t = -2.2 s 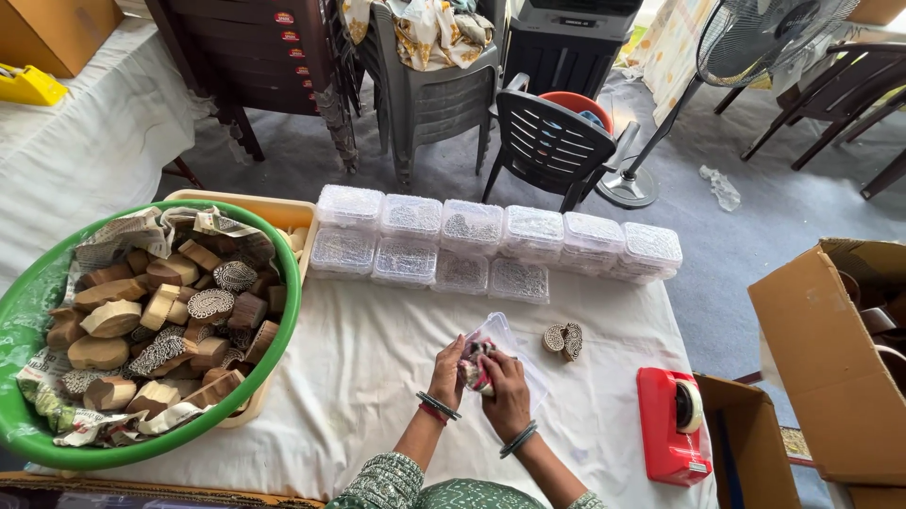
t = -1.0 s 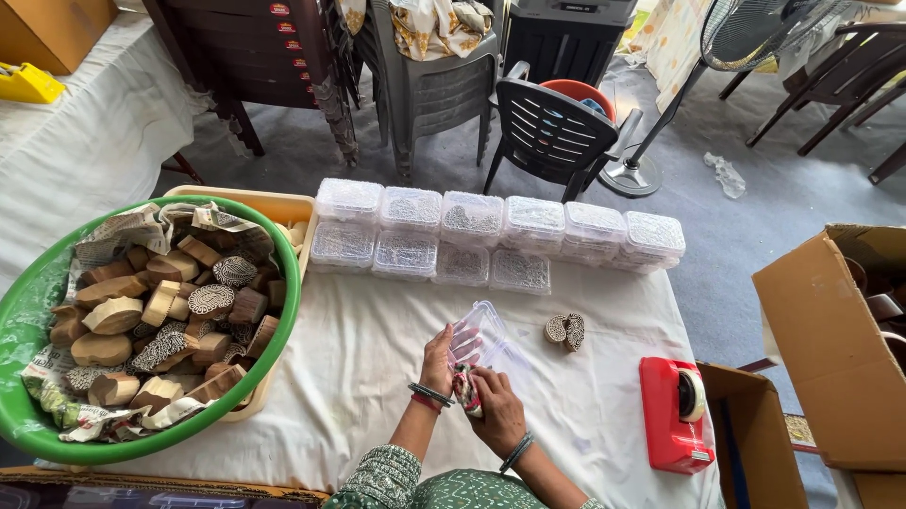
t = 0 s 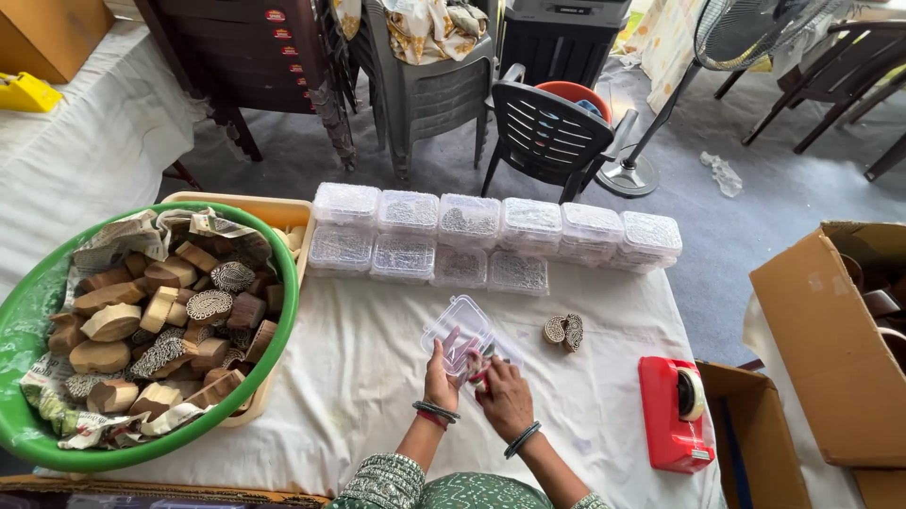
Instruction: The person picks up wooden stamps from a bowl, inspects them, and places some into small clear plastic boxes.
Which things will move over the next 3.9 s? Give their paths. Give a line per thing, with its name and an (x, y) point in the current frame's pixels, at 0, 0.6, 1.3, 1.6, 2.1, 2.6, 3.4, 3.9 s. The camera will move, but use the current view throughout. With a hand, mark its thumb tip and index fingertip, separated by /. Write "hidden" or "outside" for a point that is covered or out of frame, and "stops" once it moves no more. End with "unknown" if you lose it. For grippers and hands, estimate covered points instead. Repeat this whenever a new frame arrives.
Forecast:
clear plastic box with hinged lid: (471, 342) (469, 343) (465, 342) (464, 331) (421, 335) (458, 341) stops
red patterned cloth: (478, 368) (456, 396) (480, 367) (469, 383) (497, 396) (479, 364) (476, 388) (473, 423)
left hand: (435, 337)/(457, 326) (430, 333)/(448, 322) (436, 336)/(458, 330) (431, 333)/(452, 324) (381, 327)/(398, 317) (429, 337)/(447, 330) stops
right hand: (478, 392)/(485, 367) (467, 405)/(455, 387) (481, 375)/(488, 370) (467, 385)/(458, 378) (506, 398)/(500, 380) (468, 368)/(483, 355) (477, 363)/(484, 375) (456, 391)/(454, 400)

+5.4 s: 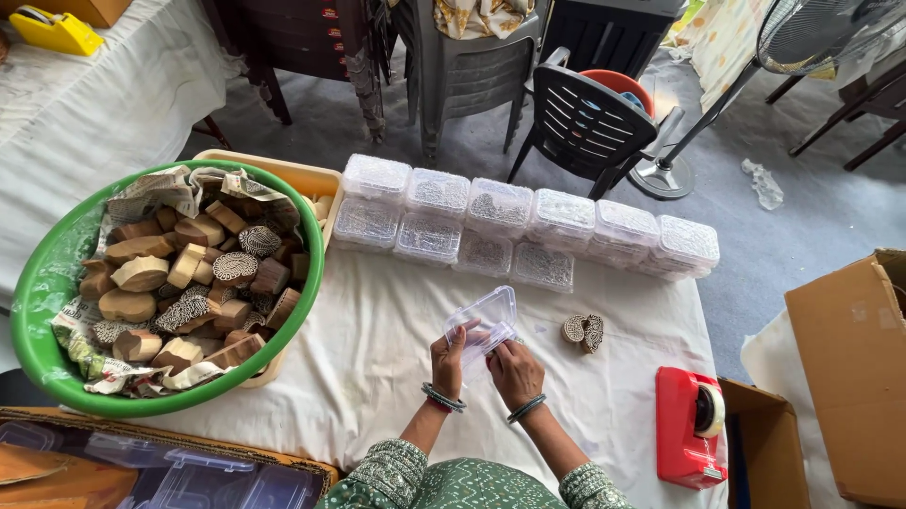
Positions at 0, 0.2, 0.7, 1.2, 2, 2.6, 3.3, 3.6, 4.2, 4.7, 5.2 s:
clear plastic box with hinged lid: (481, 327) (477, 324) (466, 321) (460, 329) (467, 322) (473, 317) (486, 318) (457, 314) (471, 324) (488, 341) (476, 327)
red patterned cloth: (494, 356) (499, 348) (481, 412) (513, 351) (481, 397) (479, 388) (502, 366) (492, 411) (525, 358) (512, 371) (484, 417)
left hand: (460, 326)/(479, 320) (454, 327)/(474, 319) (428, 316)/(449, 309) (422, 318)/(441, 310) (433, 316)/(454, 309) (437, 310)/(459, 308) (457, 315)/(479, 315) (414, 307)/(436, 303) (426, 317)/(448, 313) (451, 315)/(468, 321) (444, 317)/(455, 312)
right hand: (492, 353)/(495, 350) (475, 370)/(481, 357) (472, 395)/(464, 382) (510, 361)/(512, 344) (470, 385)/(466, 375) (469, 375)/(460, 358) (484, 382)/(477, 369) (499, 398)/(490, 387) (533, 352)/(538, 328) (528, 346)/(518, 332) (495, 391)/(482, 377)

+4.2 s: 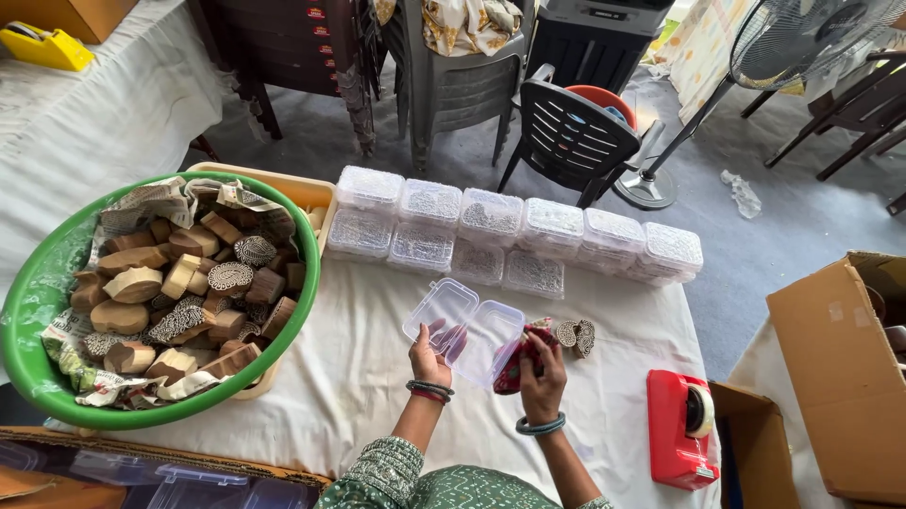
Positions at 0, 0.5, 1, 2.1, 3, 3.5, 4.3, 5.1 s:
clear plastic box with hinged lid: (464, 329) (481, 346) (469, 333) (473, 334) (477, 332) (472, 339) (456, 332) (465, 336)
red patterned cloth: (518, 362) (506, 375) (478, 422) (527, 381) (477, 408) (501, 365) (483, 436) (477, 378)
left hand: (419, 323)/(441, 320) (444, 321)/(461, 326) (437, 323)/(448, 318) (445, 327)/(450, 313) (456, 328)/(469, 321) (459, 326)/(467, 332) (424, 322)/(437, 318) (439, 332)/(456, 332)
right hand: (526, 355)/(531, 332) (520, 350)/(510, 336) (489, 396)/(476, 382) (536, 368)/(531, 352) (472, 405)/(458, 382) (497, 388)/(489, 362) (490, 434)/(473, 425) (466, 400)/(462, 368)

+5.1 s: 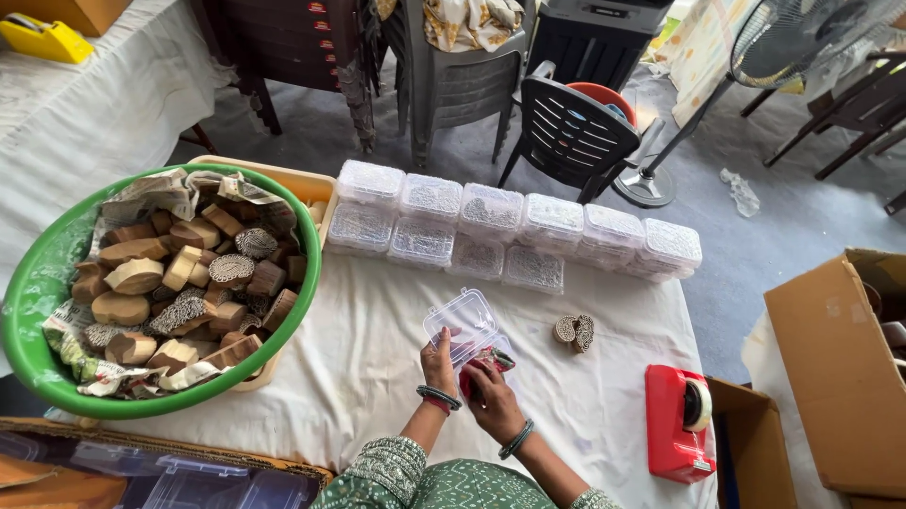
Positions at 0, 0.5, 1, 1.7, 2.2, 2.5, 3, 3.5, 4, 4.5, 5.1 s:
clear plastic box with hinged lid: (469, 332) (469, 333) (479, 328) (498, 341) (509, 332) stops
red patterned cloth: (480, 375) (495, 365) (497, 409) (551, 411) stops
round carved wooden stamp: (565, 329) (565, 329) (565, 329) (565, 329) (565, 329) (565, 329) (570, 330) (517, 342) (493, 350) stops
leaf-shaped carved wooden stamp: (583, 332) (583, 332) (583, 332) (583, 332) (583, 332) (583, 332) (583, 332) (583, 332) (583, 332) (585, 334) (562, 337)
left hand: (443, 328)/(459, 329) (449, 328)/(465, 331) (452, 316)/(465, 319) (479, 316)/(482, 317) (492, 372)/(481, 339) stops
right hand: (468, 396)/(465, 364) (483, 381)/(490, 348) (513, 414)/(504, 414) (534, 371)/(534, 369) (534, 364)/(536, 368) (559, 354)/(569, 341) (565, 350)/(574, 309) (517, 361)/(525, 315) (494, 366)/(495, 331) (575, 340)/(597, 330) (554, 344)/(570, 334)

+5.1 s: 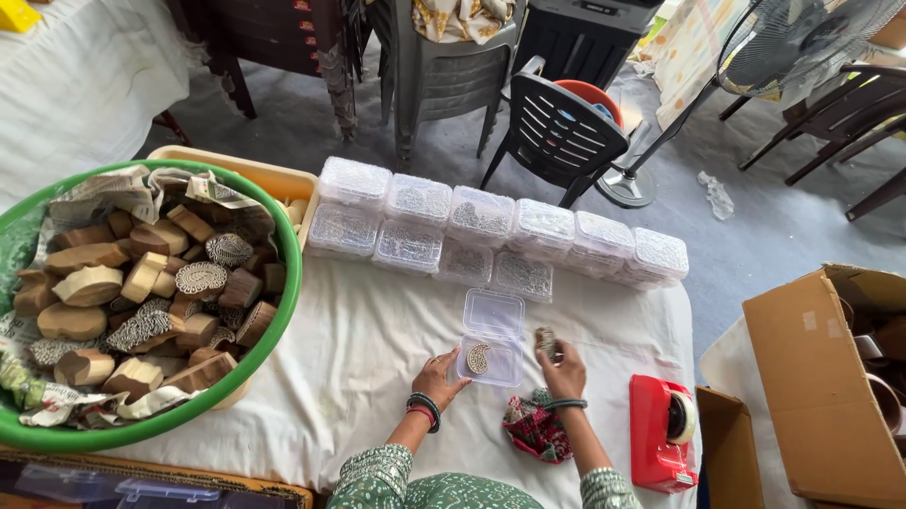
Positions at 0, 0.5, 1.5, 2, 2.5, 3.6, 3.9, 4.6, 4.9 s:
leaf-shaped carved wooden stamp: (546, 345) (502, 360) stops
right hand: (538, 352)/(554, 340) (496, 371)/(511, 353) (518, 369)/(522, 362) (520, 316)/(530, 307) (540, 320)/(527, 329) (508, 362)/(516, 350) (508, 362)/(515, 349) (509, 362)/(516, 347) (509, 359)/(516, 339)

